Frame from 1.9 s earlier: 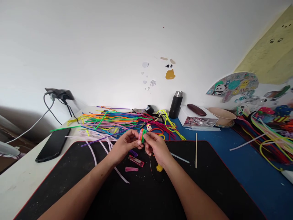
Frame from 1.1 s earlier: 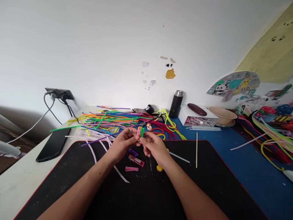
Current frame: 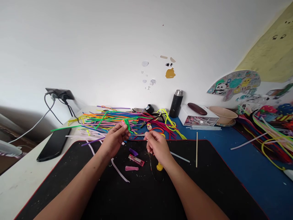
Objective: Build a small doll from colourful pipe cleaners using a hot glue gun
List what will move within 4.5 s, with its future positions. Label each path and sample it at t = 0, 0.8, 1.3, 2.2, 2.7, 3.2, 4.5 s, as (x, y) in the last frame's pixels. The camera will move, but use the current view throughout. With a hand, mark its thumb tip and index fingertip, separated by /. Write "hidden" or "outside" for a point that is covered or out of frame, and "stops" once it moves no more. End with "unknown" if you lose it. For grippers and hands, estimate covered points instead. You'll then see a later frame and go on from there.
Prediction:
green, pink and purple pipe cleaner doll body: (126, 125) (125, 124) (127, 126) (133, 131) (129, 132) (126, 134) (126, 133)
left hand: (128, 126)/(126, 128) (126, 124)/(124, 127) (129, 126)/(128, 129) (137, 133)/(138, 133) (139, 135)/(136, 133) stops
right hand: (145, 131)/(146, 140) (141, 135)/(139, 142) (139, 137)/(140, 145) (144, 132)/(139, 134) (141, 134)/(136, 134) (140, 135)/(135, 137) (144, 131)/(135, 131)

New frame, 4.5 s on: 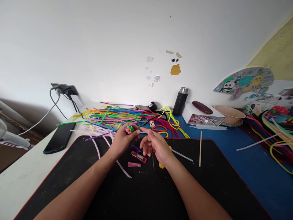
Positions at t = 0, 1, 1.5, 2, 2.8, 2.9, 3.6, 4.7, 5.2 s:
green, pink and purple pipe cleaner doll body: (130, 130) (136, 133) (142, 136) (142, 132) (144, 134) (144, 134) (145, 132) (142, 134) (141, 135)
left hand: (143, 131)/(138, 130) (142, 137)/(143, 125) (146, 144)/(147, 127) (142, 131)/(143, 128) (144, 137)/(144, 129) (145, 137)/(144, 133) (143, 131)/(141, 133) unknown
right hand: (148, 128)/(138, 128) (138, 138)/(138, 131) (144, 132)/(141, 132) (145, 131)/(142, 132) (145, 131)/(142, 131) (144, 132)/(142, 131) (144, 132)/(142, 130) (143, 132)/(142, 130) (142, 133)/(140, 132)

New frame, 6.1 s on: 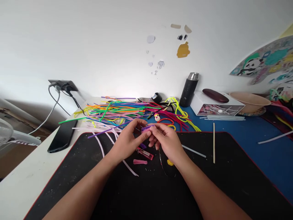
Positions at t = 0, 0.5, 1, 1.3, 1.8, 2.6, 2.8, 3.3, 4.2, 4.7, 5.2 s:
green, pink and purple pipe cleaner doll body: (146, 129) (146, 130) (149, 134) (151, 135) (150, 129) (147, 126) (141, 124) (141, 123) (142, 123) stops
left hand: (150, 131)/(148, 126) (152, 132)/(148, 130) (150, 128)/(151, 132) (149, 129)/(150, 132) (151, 133)/(148, 131) (148, 129)/(145, 127) (143, 124)/(140, 123) (143, 124)/(141, 124) (143, 123)/(142, 125) (144, 123)/(142, 125) (145, 123)/(144, 125)
right hand: (149, 126)/(147, 127) (150, 126)/(147, 129) (151, 126)/(148, 126) (152, 125)/(152, 129) (153, 123)/(151, 126) (153, 123)/(152, 127) (162, 113)/(160, 118) (159, 113)/(162, 119) (156, 116)/(159, 122) (156, 116)/(158, 119) (155, 120)/(156, 113)

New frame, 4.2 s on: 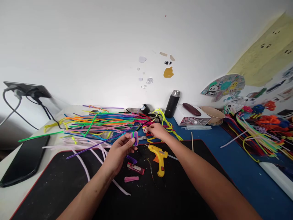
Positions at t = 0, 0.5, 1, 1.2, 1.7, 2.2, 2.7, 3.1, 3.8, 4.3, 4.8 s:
green, pink and purple pipe cleaner doll body: (135, 139) (135, 140) (136, 140) (136, 140) (132, 136) (130, 136) (132, 136) (132, 137) (144, 148) stops
pipe cleaner doll head with pink and yellow hat: (145, 129) (145, 129) (145, 129) (145, 129) (142, 127) (140, 133) (141, 135) (141, 136) (149, 135) stops
left hand: (137, 139)/(134, 139) (138, 139)/(134, 140) (139, 139)/(136, 140) (139, 139)/(137, 139) (133, 136)/(131, 137) (131, 135)/(128, 136) (132, 136)/(130, 135) (132, 136)/(131, 135) (146, 148)/(144, 146) stops
right hand: (146, 127)/(147, 133) (145, 128)/(147, 130) (145, 132)/(145, 125) (144, 132)/(143, 125) (141, 131)/(141, 123) (139, 139)/(139, 126) (140, 140)/(139, 128) (140, 140)/(140, 128) (148, 138)/(148, 127) stops

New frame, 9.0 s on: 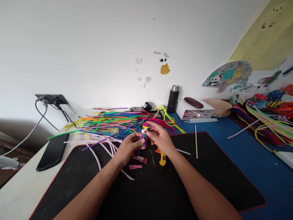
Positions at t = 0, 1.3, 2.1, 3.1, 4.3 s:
green, pink and purple pipe cleaner doll body: (144, 140) (139, 135) (135, 133) (129, 128) (135, 131)
left hand: (147, 140)/(144, 138) (139, 134)/(141, 131) (136, 132)/(136, 132) (131, 127)/(131, 127) (135, 129)/(136, 131)
right hand: (146, 132)/(145, 122) (144, 133)/(144, 123) (140, 135)/(141, 123) (142, 128)/(143, 123) (135, 129)/(136, 129)

